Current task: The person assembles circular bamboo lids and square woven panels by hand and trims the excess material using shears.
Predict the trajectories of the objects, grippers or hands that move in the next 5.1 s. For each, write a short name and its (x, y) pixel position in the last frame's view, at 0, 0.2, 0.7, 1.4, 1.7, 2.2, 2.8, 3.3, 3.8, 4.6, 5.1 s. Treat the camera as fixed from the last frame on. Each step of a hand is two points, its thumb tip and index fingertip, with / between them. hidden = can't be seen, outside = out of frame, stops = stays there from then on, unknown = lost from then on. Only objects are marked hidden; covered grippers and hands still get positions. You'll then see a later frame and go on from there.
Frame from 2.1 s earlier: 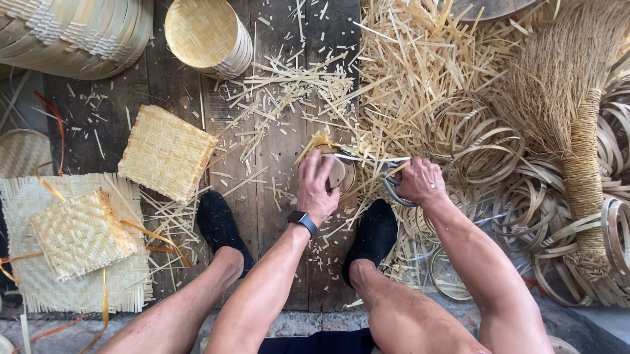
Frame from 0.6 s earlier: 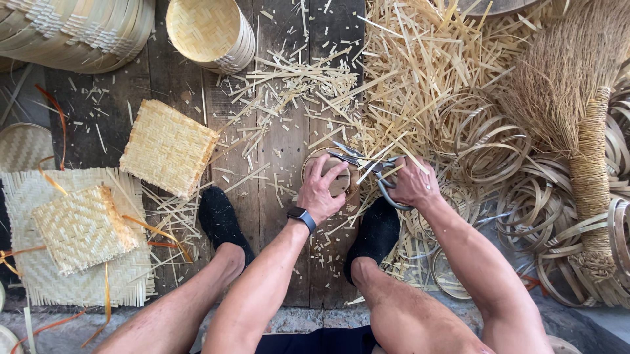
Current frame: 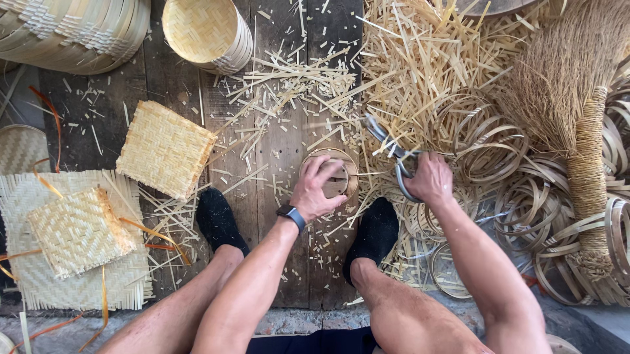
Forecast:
round wooden mold with handle: (331, 177) (333, 180) (343, 189) (333, 189) (331, 184) (331, 175) (340, 177) (355, 175) (346, 189) hidden hidden
round woven bamboo lid: (330, 177) (331, 179) (342, 187) (332, 190) (331, 188) (329, 178) (337, 175) (290, 172) (297, 172) (321, 181) (322, 181)
left hand: (343, 200)/(341, 165) (330, 158)/(310, 147) (339, 167)/(339, 161) (312, 191)/(313, 189) (308, 190)/(314, 188) (320, 193)/(324, 191) (330, 165)/(329, 162) (258, 147)/(269, 166) (259, 157)/(272, 156) (291, 180)/(293, 164) (289, 200)/(297, 198)
right hand: (398, 173)/(423, 167) (398, 176)/(422, 156) (359, 178)/(364, 171) (357, 182)/(360, 184) (358, 186)/(358, 188) (352, 182)/(353, 189) (324, 192)/(353, 181) (365, 189)/(363, 165) (353, 219)/(360, 178) (351, 182)/(352, 174) (372, 164)/(373, 161)

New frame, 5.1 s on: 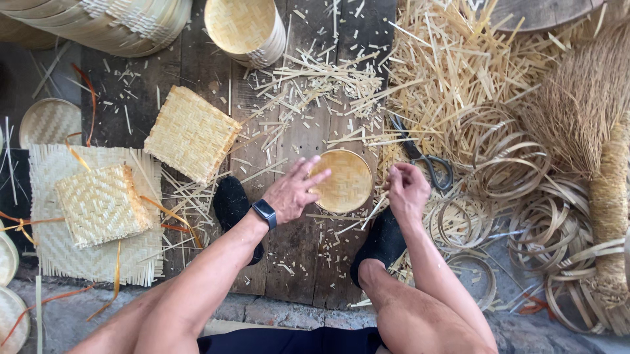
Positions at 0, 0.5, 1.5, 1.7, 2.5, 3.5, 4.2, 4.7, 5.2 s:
round woven bamboo lid: (341, 181) (236, 2) outside outside outside outside (222, 3) stops
square woven bamboo panel: (192, 134) (192, 134) (192, 134) (192, 134) (192, 134) (192, 134) (164, 120) (163, 136) (167, 133)
left hand: (306, 197)/(314, 196) (251, 58)/(259, 50) (241, 27)/(250, 29) (249, 33)/(248, 21) (223, 71)/(215, 52) (233, 36)/(234, 29) (218, 136)/(168, 88) (199, 155)/(182, 131) (169, 155)/(145, 160)
right hand: (393, 168)/(395, 165) (369, 202)/(373, 192) (367, 200)/(370, 191) (368, 199)/(370, 191) (370, 196)/(372, 188) (368, 195)/(370, 187) (369, 195)/(371, 188) stops

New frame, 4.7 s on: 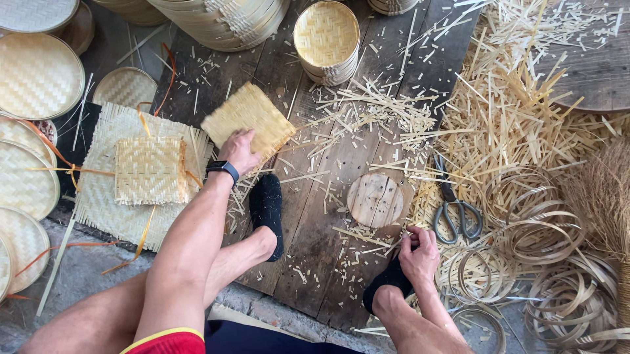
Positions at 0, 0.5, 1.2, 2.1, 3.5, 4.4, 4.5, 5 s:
square woven bamboo panel: (248, 126) (246, 125) (234, 114) (383, 207) stops
left hand: (262, 151)/(253, 127) (235, 144)/(212, 144) (221, 133)/(215, 136) (352, 208)/(344, 200) (363, 212)/(351, 212) (359, 207)/(350, 200) (356, 207)/(348, 199) (346, 198)/(333, 179)
right hand: (405, 234)/(408, 230) (407, 235)/(410, 229) (407, 235)/(411, 229) (408, 220)/(411, 215) (380, 238)/(382, 214) (379, 237)/(382, 213) (379, 235)/(383, 210) (522, 295)/(530, 296)

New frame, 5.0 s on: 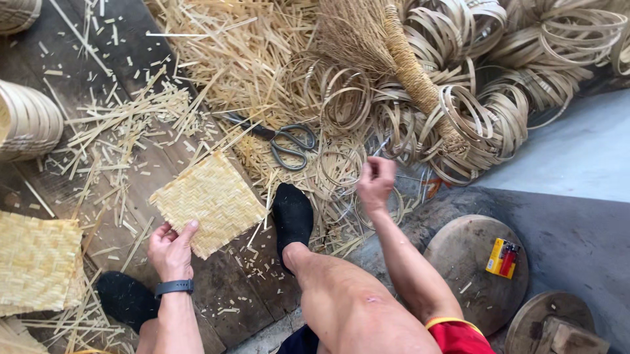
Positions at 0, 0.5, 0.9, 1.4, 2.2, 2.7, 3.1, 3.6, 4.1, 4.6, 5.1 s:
square woven bamboo panel: (209, 204) (224, 222) stops
thin bamboo ring: hidden (380, 133) (361, 141) (321, 129) (204, 253) (217, 268) (225, 255) (195, 232) (206, 230) (233, 207) (237, 205)
left hand: (193, 223)/(170, 219) (154, 227)/(108, 242) (147, 227)/(99, 234) (203, 190)/(225, 170) (167, 234)/(173, 223) (131, 206)/(172, 247) (135, 211)/(176, 238) (132, 209)/(153, 219) (156, 210)/(158, 231) (202, 213)/(200, 211) (208, 214)/(204, 212)
right hand: (365, 163)/(369, 159) (376, 158)/(375, 153) (365, 167)/(366, 160) (343, 195)/(331, 191) (177, 244)/(162, 224) (175, 241)/(154, 234) (163, 232)/(159, 225) (201, 174)/(206, 199) (208, 174)/(240, 186) (251, 185)/(255, 179) (256, 183)/(258, 179)

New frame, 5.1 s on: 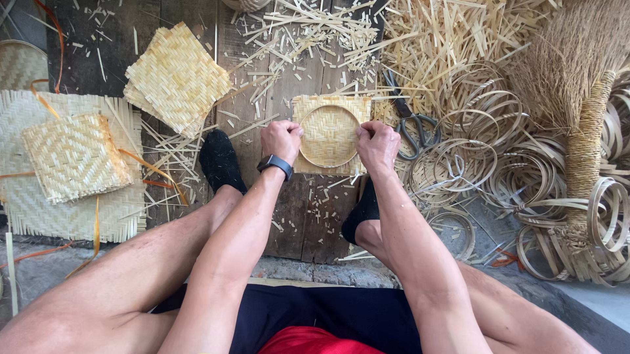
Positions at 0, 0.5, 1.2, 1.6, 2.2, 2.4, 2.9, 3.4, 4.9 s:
square woven bamboo panel: (331, 136) (331, 136) (331, 136) (338, 118) (344, 105) (344, 101) (336, 109) (332, 103) (349, 111)
thin bamboo ring: (330, 137) (331, 138) (331, 133) (329, 124) (329, 116) (329, 114) (325, 117) (322, 113) (339, 125)
left hand: (301, 128)/(298, 124) (302, 132)/(297, 128) (308, 119)/(301, 121) (331, 92)/(336, 85) (334, 77)/(328, 80) (336, 73)/(329, 76) (322, 77)/(315, 60) (297, 89)/(292, 95) (353, 145)/(350, 106)
right hand: (361, 128)/(364, 126) (360, 131)/(363, 129) (362, 122)/(364, 120) (325, 149)/(323, 164) (354, 92)/(360, 100) (352, 90)/(357, 102) (332, 55)/(336, 64) (310, 70)/(327, 74) (416, 151)/(434, 130)

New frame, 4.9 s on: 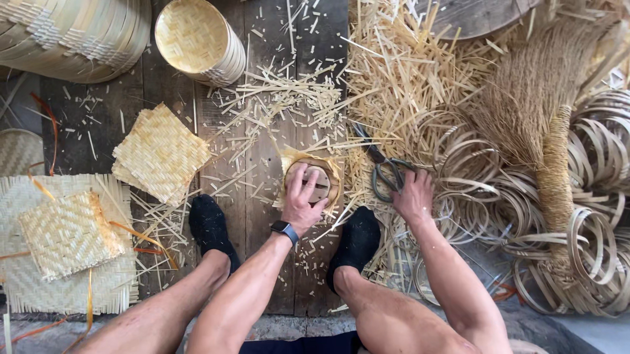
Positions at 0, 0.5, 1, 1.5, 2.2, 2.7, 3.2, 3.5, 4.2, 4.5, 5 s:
metal shears: (379, 160) (388, 188) (371, 177) (378, 174) (364, 169) (362, 171) (367, 173) (359, 172) (369, 176) (364, 175) (362, 177)
round wooden mold with handle: (310, 183) (315, 171) (322, 169) (323, 173) (323, 177) (321, 176) (320, 175) (320, 178) (319, 176) (319, 181) (320, 182)
square woven bamboo panel: (310, 181) (315, 169) (321, 165) (326, 170) (323, 175) (321, 176) (320, 175) (320, 178) (319, 177) (319, 181) (320, 182)
thin bamboo ring: (311, 184) (316, 171) (322, 169) (323, 173) (324, 177) (321, 177) (320, 176) (320, 179) (319, 177) (319, 182) (320, 183)
left hand: (328, 200)/(318, 167) (318, 189)/(334, 168) (334, 187)/(321, 153) (323, 193)/(325, 155) (336, 190)/(322, 158) (330, 196)/(334, 164) (329, 193)/(326, 159) (332, 194)/(334, 166) (334, 196)/(319, 161) (333, 198)/(329, 164) (328, 200)/(338, 174)
right hand: (394, 196)/(408, 175) (386, 209)/(398, 210) (377, 193)/(395, 185) (387, 184)/(407, 178) (371, 181)/(394, 162) (378, 180)/(392, 172) (380, 183)/(398, 175) (371, 187)/(391, 166) (379, 188)/(399, 178) (375, 185)/(391, 171) (387, 186)/(394, 180)

